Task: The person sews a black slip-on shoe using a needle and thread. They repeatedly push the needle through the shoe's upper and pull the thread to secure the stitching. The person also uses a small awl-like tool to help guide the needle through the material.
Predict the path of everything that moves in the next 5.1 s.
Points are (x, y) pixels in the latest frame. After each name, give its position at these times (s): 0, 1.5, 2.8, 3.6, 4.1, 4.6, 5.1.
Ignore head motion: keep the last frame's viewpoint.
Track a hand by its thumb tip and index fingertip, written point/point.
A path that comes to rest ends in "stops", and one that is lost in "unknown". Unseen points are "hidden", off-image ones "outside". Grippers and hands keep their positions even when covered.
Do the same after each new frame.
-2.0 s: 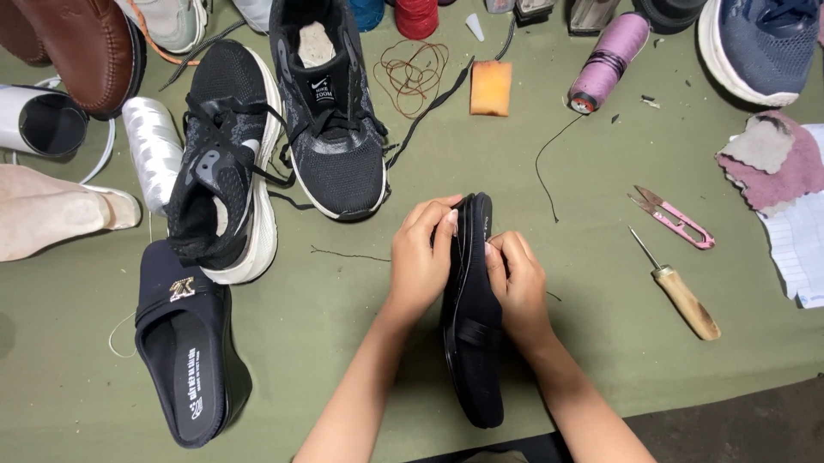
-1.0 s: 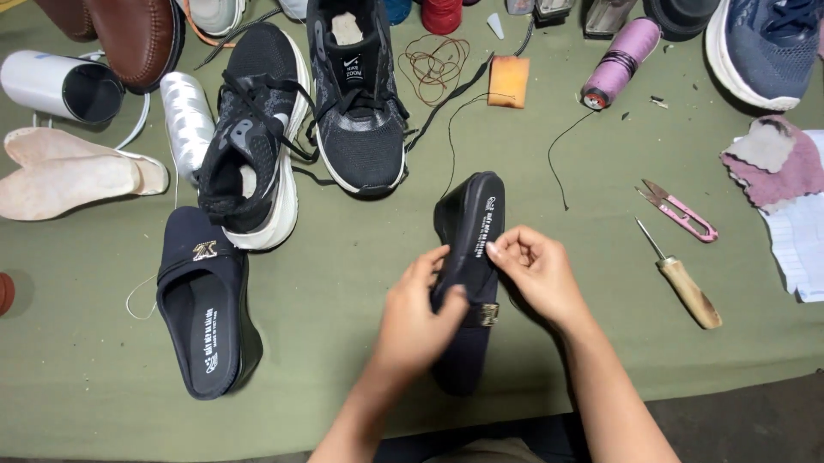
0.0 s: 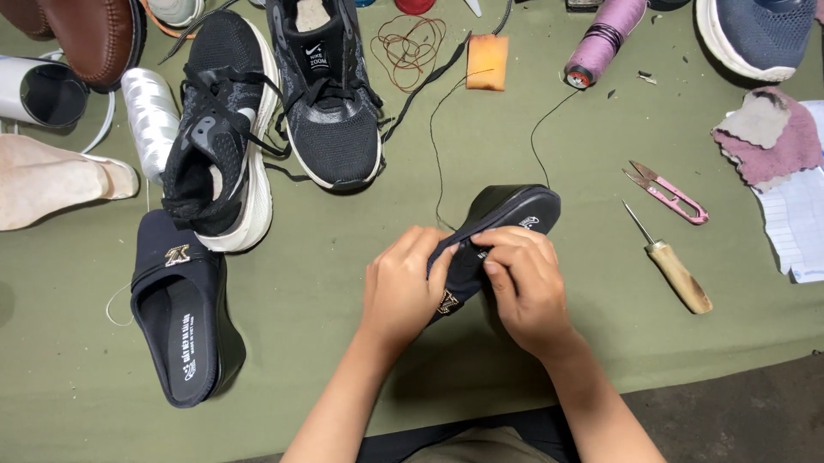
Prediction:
black slip-on wedge shoe: (466, 265) (467, 257) (438, 266) (444, 264) (448, 256) (449, 254) (456, 253)
wooden-handled awl: (671, 265) (671, 265) (671, 265) (671, 265) (671, 265) (663, 253) (523, 257)
length of black thread: (439, 206) (438, 199) (470, 189) (514, 283) (531, 270) (514, 256) (484, 239)
left hand: (451, 247)/(453, 242) (446, 233)/(442, 239) (443, 274)/(453, 274) (451, 269)/(456, 270) (437, 247)/(446, 250) (426, 225)/(424, 237) (439, 230)/(448, 221)
right hand: (490, 257)/(486, 266) (512, 235)/(505, 256) (503, 239)/(501, 234) (527, 236)/(523, 231) (556, 193)/(553, 181) (647, 254)/(663, 236) (485, 249)/(496, 229)

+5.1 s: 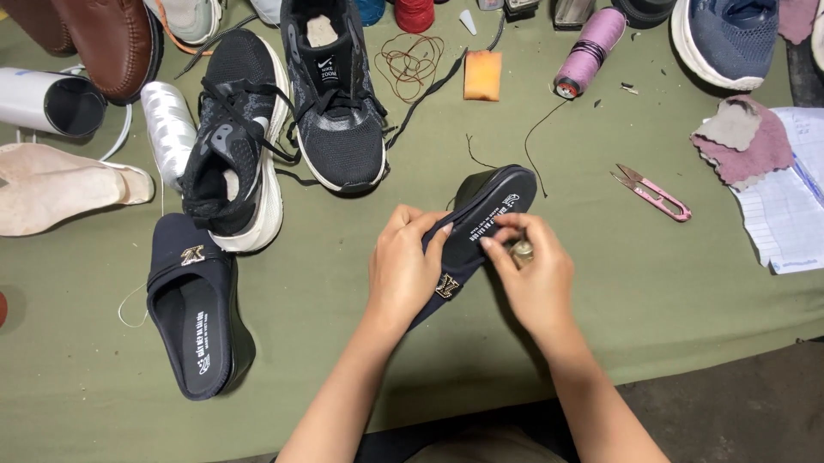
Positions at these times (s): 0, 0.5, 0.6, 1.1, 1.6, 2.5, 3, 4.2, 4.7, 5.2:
black slip-on wedge shoe: (458, 250) (456, 241) (457, 242) (462, 242) (462, 243) (414, 227) (417, 229) (424, 224) stops
wooden-handled awl: (521, 250) (499, 278) (499, 271) (488, 279) (490, 287) (488, 280) (445, 235) (461, 238) (448, 230) (447, 219)
length of black thread: (484, 237) (469, 263) (464, 254) (452, 258) (452, 262) (428, 295) stops
left hand: (443, 228)/(450, 220) (437, 220)/(435, 224) (438, 220)/(436, 223) (437, 223)/(437, 228) (440, 225)/(440, 228) (413, 219)/(409, 211) (402, 210)/(402, 211) (410, 211)/(406, 206) (409, 210)/(405, 206) (405, 207)/(402, 207)
right hand: (486, 245)/(496, 226) (467, 263)/(469, 262) (469, 255)/(477, 245) (458, 268)/(457, 272) (456, 274)/(456, 277) (462, 282)/(470, 238) (435, 233)/(422, 208) (467, 248)/(456, 217) (459, 245)/(442, 220) (464, 232)/(452, 220)

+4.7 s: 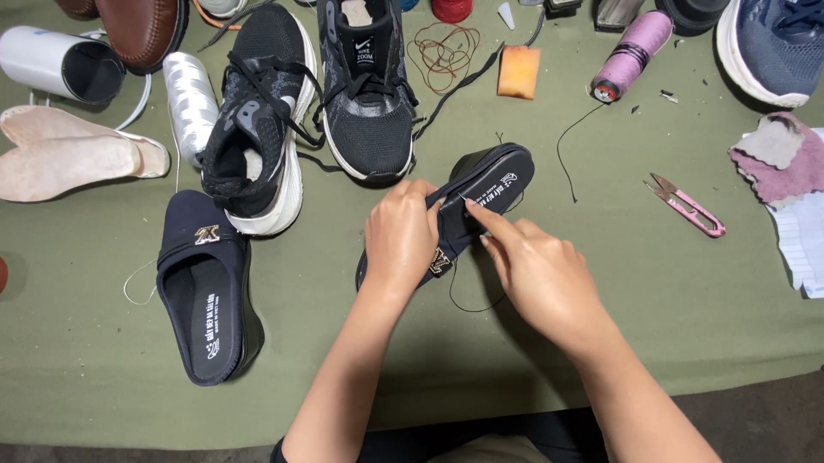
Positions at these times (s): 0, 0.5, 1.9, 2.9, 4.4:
black slip-on wedge shoe: (449, 221) (448, 219) (445, 215) (431, 215) (431, 217)
left hand: (436, 205)/(431, 200) (431, 201)/(428, 201) (424, 193)/(430, 185) (423, 187)/(415, 196) (423, 186)/(417, 190)
right hand: (488, 244)/(471, 217) (498, 231)/(483, 218) (518, 214)/(473, 197) (491, 205)/(468, 201) (485, 217)/(467, 202)

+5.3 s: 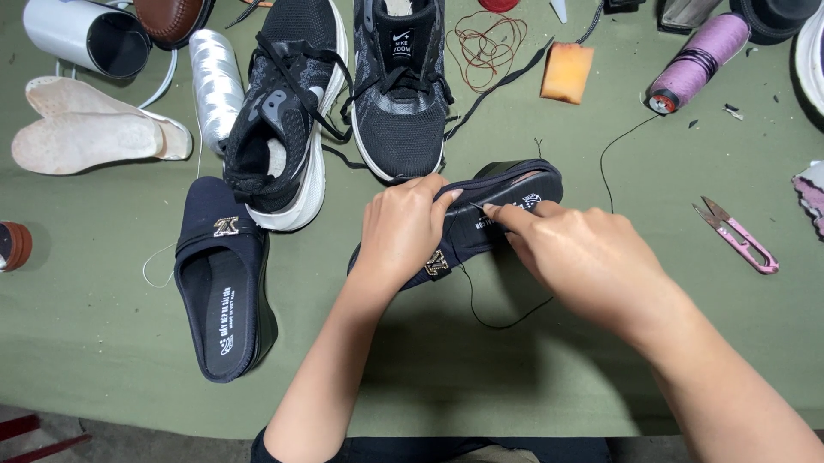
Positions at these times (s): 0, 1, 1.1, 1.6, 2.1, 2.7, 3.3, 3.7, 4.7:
black slip-on wedge shoe: (458, 228) (470, 233) (470, 233) (471, 226) (476, 233) (461, 226) (457, 223) (454, 222) (472, 232)
wooden-handled awl: hidden hidden hidden hidden hidden (491, 224) (494, 227) (502, 234) (524, 246)
left hand: (452, 193)/(437, 200) (459, 225)/(467, 238) (464, 231)/(469, 243) (470, 229)/(471, 233) (465, 240)/(474, 244) (447, 201)/(441, 201) (439, 193)/(428, 195) (440, 194)/(428, 194) (464, 202)/(462, 197)
right hand: (516, 239)/(499, 213) (507, 272)/(500, 238) (508, 276)/(501, 244) (508, 274)/(498, 244) (511, 281)/(499, 257) (508, 254)/(491, 217) (501, 241)/(490, 221) (525, 257)/(487, 217) (552, 275)/(510, 227)

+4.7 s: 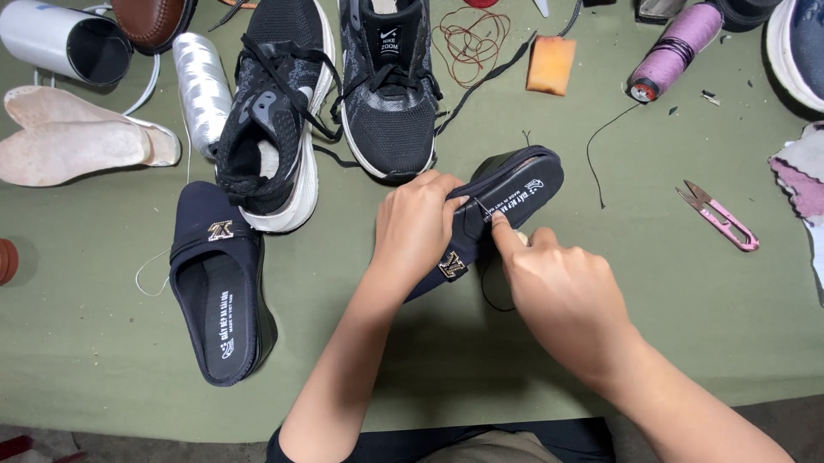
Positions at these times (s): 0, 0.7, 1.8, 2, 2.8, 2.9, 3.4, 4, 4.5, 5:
black slip-on wedge shoe: (466, 225) (471, 226) (480, 234) (486, 234) (484, 224) (484, 223) (478, 217) stops
wooden-handled awl: (518, 237) (508, 234) (539, 265) (535, 270) (534, 269) (537, 268) (529, 258) (527, 248) (524, 255) (520, 235)
left hand: (457, 196)/(455, 192) (455, 201)/(459, 197) (474, 232)/(469, 224) (481, 220)/(484, 228) (483, 214)/(480, 215) (482, 212)/(479, 214) (468, 204)/(469, 208) (454, 201)/(459, 211) (452, 202)/(457, 206) (452, 201)/(456, 217)
right hand: (546, 264)/(503, 218) (524, 251)/(497, 216) (551, 279)/(520, 241) (526, 283)/(524, 255) (530, 277)/(517, 256) (527, 277)/(520, 250) (527, 266)/(514, 239) (529, 256)/(510, 232) (549, 272)/(507, 228) (525, 255)/(503, 226)

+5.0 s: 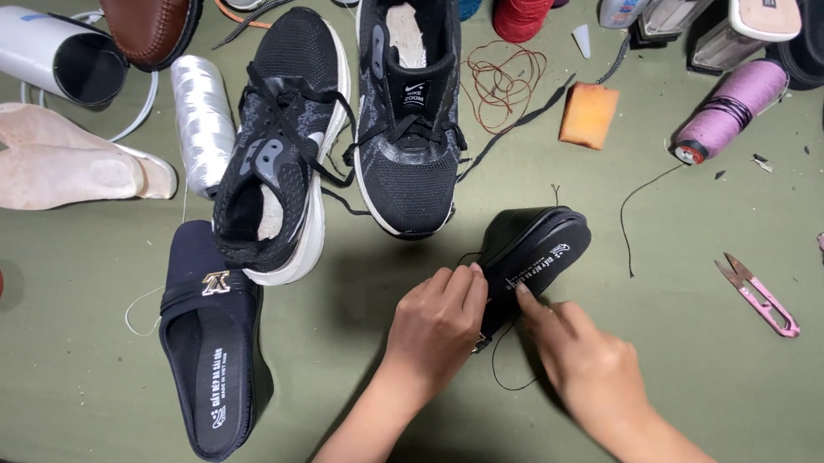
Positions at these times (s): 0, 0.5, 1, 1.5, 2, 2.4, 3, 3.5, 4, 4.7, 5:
black slip-on wedge shoe: (494, 286) (497, 284) (517, 307) (510, 297) (520, 312) (516, 300) (510, 304) (501, 291) (496, 278) (485, 262) (486, 263)
wooden-handled awl: (538, 306) (531, 302) (552, 338) (549, 321) (562, 343) (552, 327) (561, 344) (563, 352) (533, 296) (513, 290) (505, 287)
left hand: (467, 271)/(470, 287) (470, 270)/(469, 295) (504, 300)/(488, 302) (504, 303)/(486, 271) (518, 328)/(502, 284) (517, 315)/(493, 276) (504, 313)/(487, 278) (476, 280)/(494, 263) (498, 277)/(491, 252) (473, 244)/(470, 235) (469, 247)/(471, 238)
right hand: (543, 328)/(521, 294) (542, 322)/(515, 293) (547, 365)/(545, 313) (561, 350)/(552, 325) (574, 368)/(566, 336) (579, 362)/(558, 315) (566, 345)/(548, 314) (553, 340)/(542, 307) (537, 328)/(523, 284) (530, 297)/(510, 263) (510, 303)/(494, 266)

